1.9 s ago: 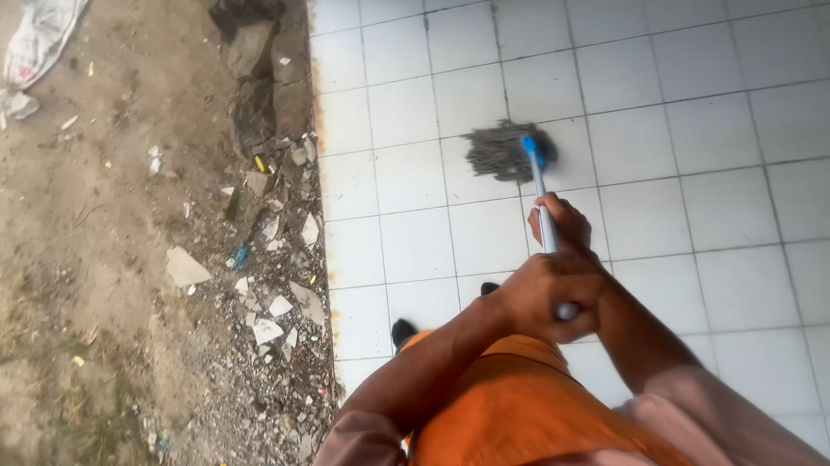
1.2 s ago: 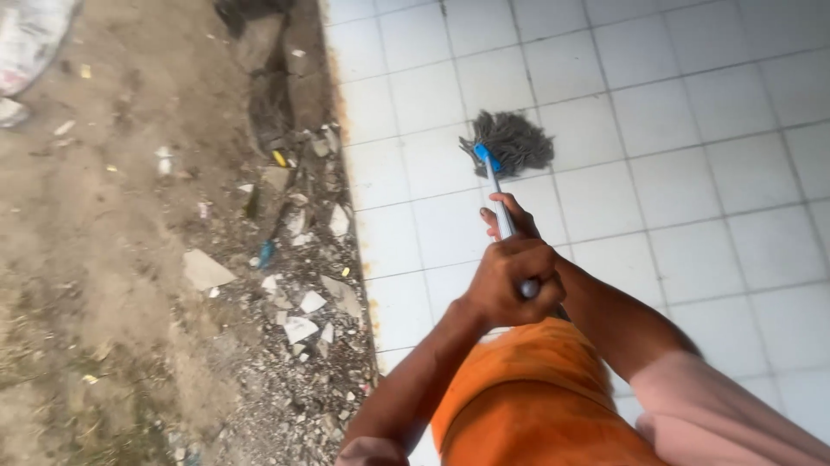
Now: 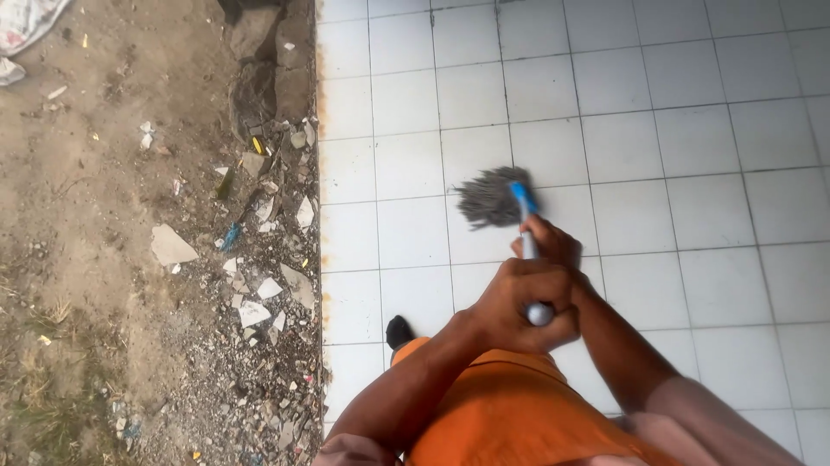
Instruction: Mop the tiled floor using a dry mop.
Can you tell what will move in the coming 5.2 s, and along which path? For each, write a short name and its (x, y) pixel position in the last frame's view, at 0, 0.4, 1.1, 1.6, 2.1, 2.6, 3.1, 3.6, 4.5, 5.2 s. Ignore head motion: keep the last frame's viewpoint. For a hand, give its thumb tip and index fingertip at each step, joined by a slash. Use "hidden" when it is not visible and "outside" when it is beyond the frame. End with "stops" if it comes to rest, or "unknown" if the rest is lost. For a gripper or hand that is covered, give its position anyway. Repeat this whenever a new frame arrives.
gray string mop with blue and white handle: (516, 198) (555, 218) (411, 239) (359, 264) (439, 245) (525, 216) (414, 234) (327, 276) (578, 299) (383, 362)
left hand: (568, 315)/(547, 315) (551, 343)/(530, 341) (350, 286)/(333, 299) (478, 394)/(467, 381) (568, 330)/(536, 325) (617, 309)/(594, 302) (371, 281)/(369, 289) (303, 381)/(279, 386) outside outside
right hand: (517, 242)/(525, 230) (533, 266)/(547, 256) (381, 235)/(382, 253) (390, 295)/(395, 289) (468, 280)/(463, 263) (577, 275)/(552, 240) (387, 247)/(405, 247) (326, 289)/(341, 296) (545, 329)/(551, 324) (372, 367)/(387, 349)

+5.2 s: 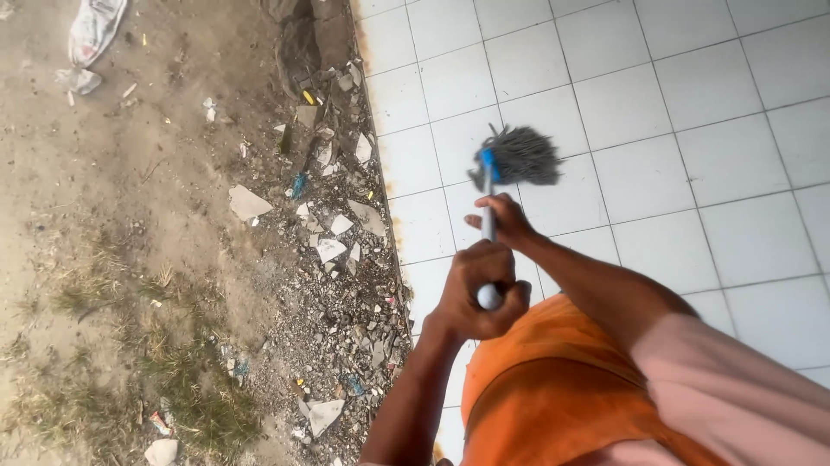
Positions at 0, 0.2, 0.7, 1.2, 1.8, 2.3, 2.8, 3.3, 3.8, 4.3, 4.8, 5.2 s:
gray string mop with blue and white handle: (497, 163) (451, 193) (569, 182) (758, 178) (522, 262) (469, 322) (662, 280) (713, 262) (526, 294) (518, 382) (791, 357) (825, 393)
left hand: (513, 286)/(491, 296) (589, 328)/(574, 337) (816, 352)/(791, 348) outside/(809, 369) (533, 437)/(506, 445) outside outside (788, 446)/(765, 452) outside outside outside outside
right hand: (471, 220)/(482, 205) (463, 251)/(464, 234) (580, 244)/(575, 238) (698, 248)/(698, 241) (490, 292)/(499, 281) (508, 357)/(502, 345) (655, 321)/(651, 313) (653, 289)/(660, 278) (513, 320)/(518, 304) (543, 391)/(537, 378) (728, 378)/(727, 364) (701, 376)/(709, 365)

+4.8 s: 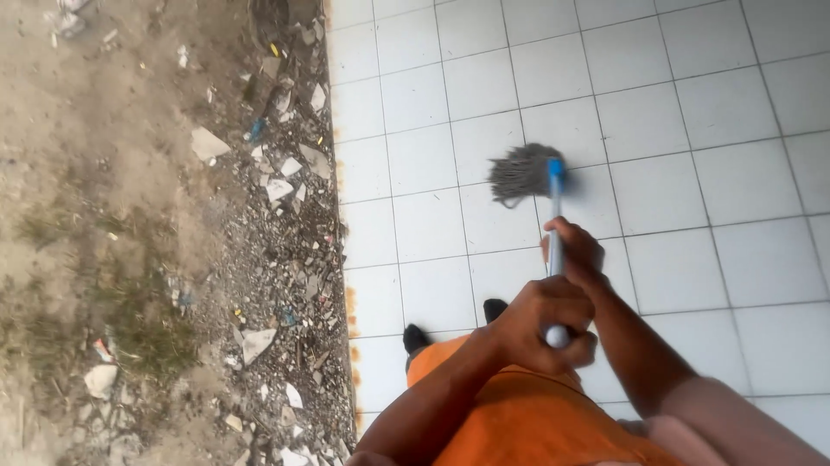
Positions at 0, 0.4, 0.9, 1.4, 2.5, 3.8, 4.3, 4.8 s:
gray string mop with blue and white handle: (547, 176) (570, 205) (380, 278) (293, 401) (617, 337) (422, 294) (448, 367) outside
left hand: (581, 338)/(558, 340) (541, 321)/(523, 329) (394, 448)/(375, 459) outside outside outside outside outside
right hand: (544, 240)/(548, 231) (525, 241)/(536, 235) (390, 307)/(401, 296) (344, 415)/(342, 401) (556, 342)/(566, 328) (457, 327)/(456, 315) (455, 387)/(472, 365) outside/(358, 464)

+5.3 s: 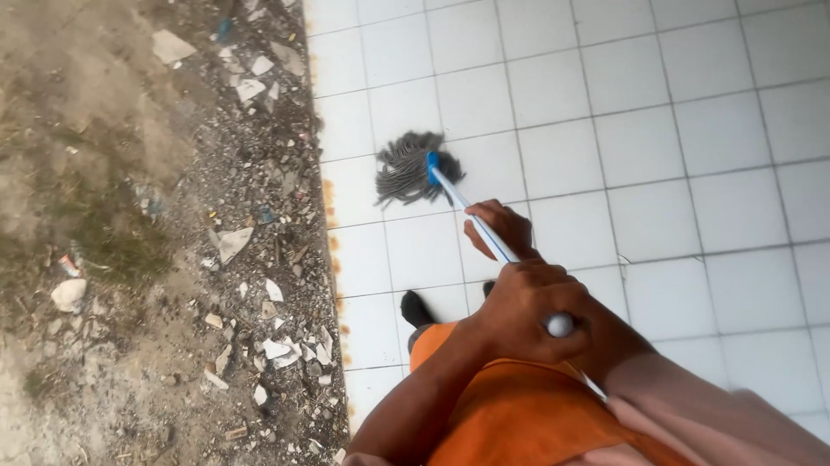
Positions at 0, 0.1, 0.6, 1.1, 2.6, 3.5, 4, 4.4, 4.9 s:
gray string mop with blue and white handle: (433, 170) (469, 161) (567, 170) (365, 230) (527, 240) (379, 258) (432, 243) (463, 229) (519, 222)
left hand: (580, 326)/(579, 319) (602, 327)/(599, 318) (531, 313)/(509, 320) (337, 370)/(314, 382) (471, 266)/(446, 285) (450, 326)/(425, 350) (587, 349)/(586, 340) (632, 365)/(636, 354) (546, 349)/(537, 341)
right hand: (467, 224)/(471, 211) (494, 217)/(499, 205) (524, 224)/(536, 210) (369, 254)/(375, 246) (472, 243)/(480, 246) (384, 283)/(389, 276) (454, 264)/(463, 259) (495, 260)/(500, 251) (511, 251)/(518, 238)

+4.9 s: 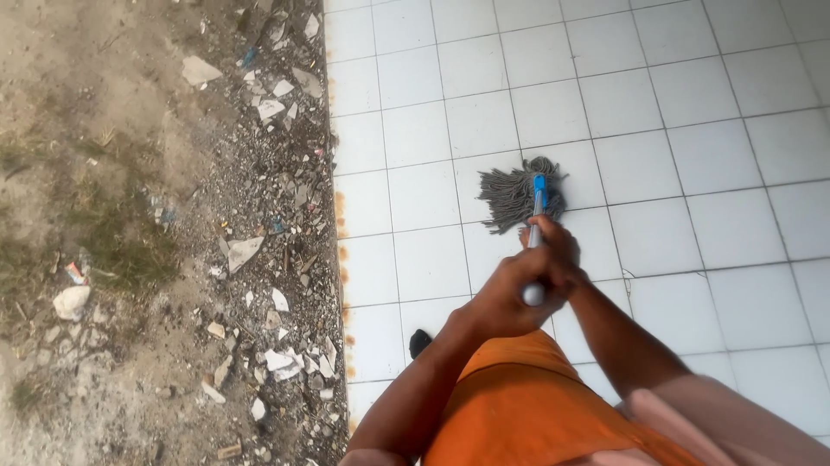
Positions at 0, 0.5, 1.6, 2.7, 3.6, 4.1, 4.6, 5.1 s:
gray string mop with blue and white handle: (534, 195) (445, 209) (623, 244) (396, 338) (645, 352) (538, 389) (415, 442) outside
left hand: (566, 294)/(558, 284) (439, 287)/(420, 286) (714, 405)/(726, 393) outside outside outside outside outside
right hand: (524, 236)/(530, 225) (426, 242)/(435, 230) (598, 285)/(599, 279) (413, 349)/(423, 340) (609, 371)/(619, 361) (482, 379)/(493, 369) (394, 427)/(403, 405) outside

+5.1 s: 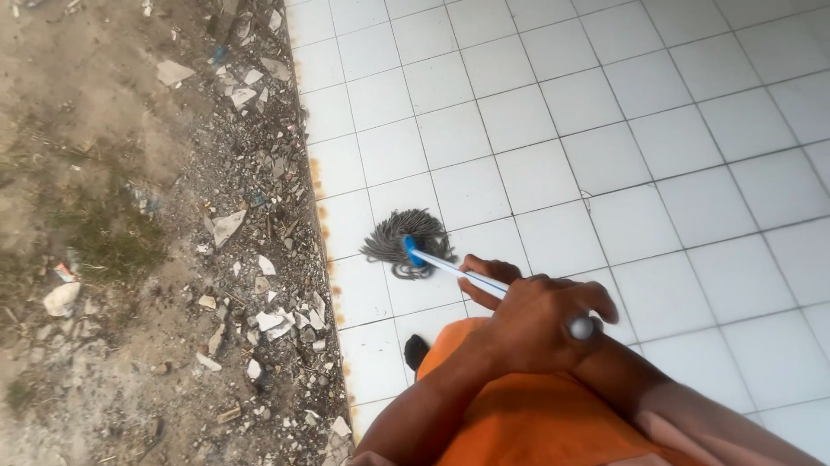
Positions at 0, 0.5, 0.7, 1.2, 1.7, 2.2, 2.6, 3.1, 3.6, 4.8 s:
gray string mop with blue and white handle: (414, 250) (514, 254) (514, 256) (438, 282) (397, 286) (475, 236) (548, 243) (435, 320) (373, 443) (520, 407)
left hand: (588, 333)/(603, 318) (623, 366)/(641, 361) (548, 369)/(559, 366) (435, 383)/(444, 383) (485, 336)/(479, 329) (675, 380)/(676, 371) (599, 387)/(616, 388) (393, 444)/(402, 454) outside outside
right hand: (498, 288)/(470, 261) (546, 292)/(545, 264) (509, 284)/(519, 280) (446, 293)/(449, 294) (416, 305)/(421, 299) (504, 293)/(510, 288) (541, 296)/(550, 290) (408, 343)/(433, 335) (420, 457)/(406, 421) (499, 408)/(512, 394)

